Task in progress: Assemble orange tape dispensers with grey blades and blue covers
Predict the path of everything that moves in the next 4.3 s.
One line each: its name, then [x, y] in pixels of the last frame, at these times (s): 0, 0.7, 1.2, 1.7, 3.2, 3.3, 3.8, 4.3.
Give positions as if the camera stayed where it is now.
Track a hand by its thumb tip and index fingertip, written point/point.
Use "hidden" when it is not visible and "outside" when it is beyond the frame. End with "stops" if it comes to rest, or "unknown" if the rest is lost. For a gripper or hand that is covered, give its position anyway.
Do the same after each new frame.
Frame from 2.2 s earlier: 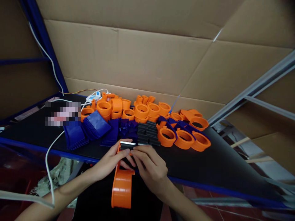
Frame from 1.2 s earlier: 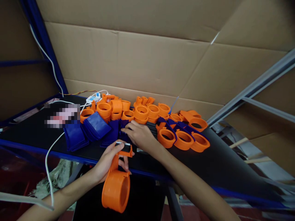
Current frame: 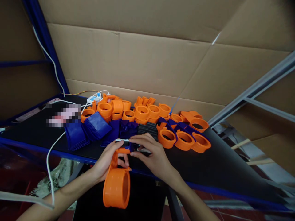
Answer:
orange tape dispenser body: [117, 181] [118, 184] [119, 185] [122, 184] [130, 183] [129, 185] [122, 175] [121, 185]
small blue side cap: [131, 146] [131, 150] [131, 153] [133, 156] [133, 149] [132, 150] [123, 151] [113, 152]
left hand: [123, 141]/[126, 145] [127, 153]/[126, 148] [129, 154]/[126, 150] [130, 154]/[127, 150] [122, 156]/[128, 141] [123, 155]/[127, 142] [109, 141]/[130, 137] [116, 161]/[133, 149]
right hand: [132, 152]/[130, 141] [134, 157]/[132, 147] [135, 158]/[131, 151] [137, 159]/[134, 153] [141, 198]/[138, 175] [133, 203]/[134, 180] [137, 157]/[135, 168] [115, 130]/[122, 133]

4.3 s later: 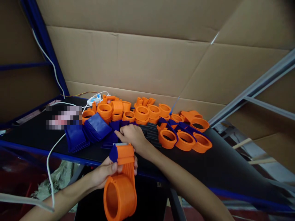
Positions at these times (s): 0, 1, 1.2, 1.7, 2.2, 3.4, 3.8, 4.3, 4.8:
orange tape dispenser body: [122, 187] [120, 175] [125, 161] [133, 167] [137, 173] [131, 178] [132, 187] [132, 191] [134, 173]
blue plastic cover: [111, 134] [119, 122] [125, 120] [136, 148] [139, 156] [141, 166] [146, 189] [146, 192] [145, 174]
small blue side cap: [113, 153] [108, 149] [109, 142] [114, 148] [117, 158] [119, 169] [124, 206] [123, 211] [123, 178]
left hand: [116, 163]/[134, 150] [109, 145]/[122, 142] [112, 139]/[121, 134] [120, 150]/[118, 141] [125, 161]/[119, 145] [128, 173]/[122, 145] outside/[137, 166] outside/[138, 169] [132, 187]/[131, 153]
right hand: [116, 131]/[122, 134] [125, 125]/[128, 129] [135, 120]/[135, 121] [152, 158]/[152, 156] [156, 167]/[151, 169] [153, 180]/[148, 166] [148, 176]/[147, 171] [148, 175]/[148, 174] [146, 183]/[145, 165]

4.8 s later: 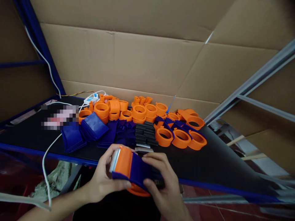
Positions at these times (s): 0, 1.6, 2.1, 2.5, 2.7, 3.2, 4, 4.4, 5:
orange tape dispenser body: [129, 170] [211, 140] stops
orange tape dispenser body: [193, 120] hidden [205, 108] [123, 169] [118, 169] [126, 174] [122, 179] [126, 188] [124, 190]
blue plastic cover: [141, 171] [209, 130] hidden hidden hidden hidden hidden hidden hidden
grey serrated blade: hidden [144, 145] [144, 145] [144, 145] [144, 146] [142, 149] [143, 150] [139, 151] [131, 152]
left hand: [128, 184]/[127, 151] [136, 167]/[143, 171] [135, 165]/[143, 165] [118, 147]/[127, 142] [117, 144]/[126, 143] [118, 145]/[132, 146] [125, 149]/[129, 149] [133, 159]/[135, 153] [134, 160]/[135, 155]

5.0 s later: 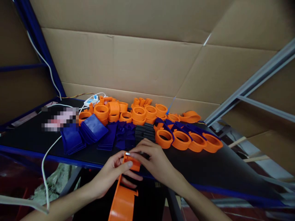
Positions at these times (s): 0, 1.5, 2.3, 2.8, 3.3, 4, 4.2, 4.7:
orange tape dispenser body: [123, 193] [116, 194] [126, 191] [119, 192] [114, 193] [115, 191] stops
small blue side cap: hidden hidden hidden hidden hidden [128, 133] [132, 142] [130, 149]
grey serrated blade: [130, 154] [131, 154] [124, 147] [121, 148] [119, 147] [115, 145] stops
black roller: hidden [139, 131] [126, 152] [122, 153] [122, 152] [120, 150] stops
left hand: [133, 162]/[135, 157] [130, 158]/[134, 157] [129, 155]/[129, 151] [124, 151]/[126, 148] [118, 150]/[127, 154] [121, 148]/[122, 150] [121, 147]/[121, 148] [121, 148]/[121, 147]
right hand: [133, 152]/[130, 152] [140, 143]/[139, 139] [130, 154]/[123, 149] [130, 160]/[122, 161] [127, 146]/[124, 143] [127, 139]/[124, 129] [133, 144]/[128, 135] [130, 154]/[129, 142]

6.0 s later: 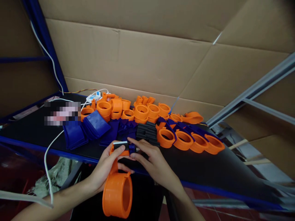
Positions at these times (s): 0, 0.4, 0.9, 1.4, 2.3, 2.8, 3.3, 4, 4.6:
orange tape dispenser body: [118, 187] [115, 189] [117, 189] [116, 190] [127, 186] [140, 181] [132, 185] [132, 186] [133, 182]
blue plastic cover: [97, 123] [97, 123] [97, 123] [97, 123] [97, 123] [97, 123] [97, 123] [97, 123] [103, 116]
small blue side cap: [132, 148] [131, 150] [131, 151] [131, 153] [131, 148] [122, 148] [112, 148] [119, 158] [119, 153]
left hand: [125, 145]/[123, 143] [127, 147]/[125, 147] [130, 153]/[127, 149] [127, 156]/[128, 145] [117, 151]/[122, 139] [114, 141]/[131, 140] [114, 149]/[128, 141] [120, 161]/[127, 150] [121, 153]/[127, 143]
right hand: [134, 153]/[129, 136] [133, 156]/[127, 140] [134, 158]/[128, 140] [133, 160]/[131, 138] [134, 184]/[131, 162] [143, 169]/[140, 169] [135, 171]/[140, 182] [107, 124]/[112, 123] [111, 112]/[113, 113]

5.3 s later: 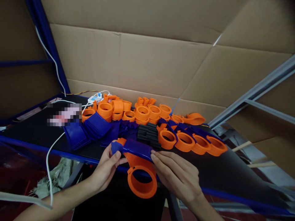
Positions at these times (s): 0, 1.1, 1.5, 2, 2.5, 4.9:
orange tape dispenser body: [140, 173] [129, 180] [134, 182] [136, 182] [134, 170] [233, 152]
blue plastic cover: [138, 149] [146, 185] [149, 190] [150, 192] [146, 177] hidden
small blue side cap: [117, 147] [124, 197] [127, 200] [128, 199] [126, 181] hidden
grey serrated blade: hidden [118, 177] [122, 179] [124, 178] [123, 164] hidden
left hand: [119, 148]/[122, 142] [135, 207]/[134, 162] [136, 217]/[138, 163] outside/[141, 165] [136, 191]/[136, 153] [142, 176]/[150, 165]
right hand: [157, 164]/[149, 157] [146, 173]/[145, 170] [147, 174]/[148, 172] [149, 177]/[150, 174] [146, 166]/[144, 164] unknown

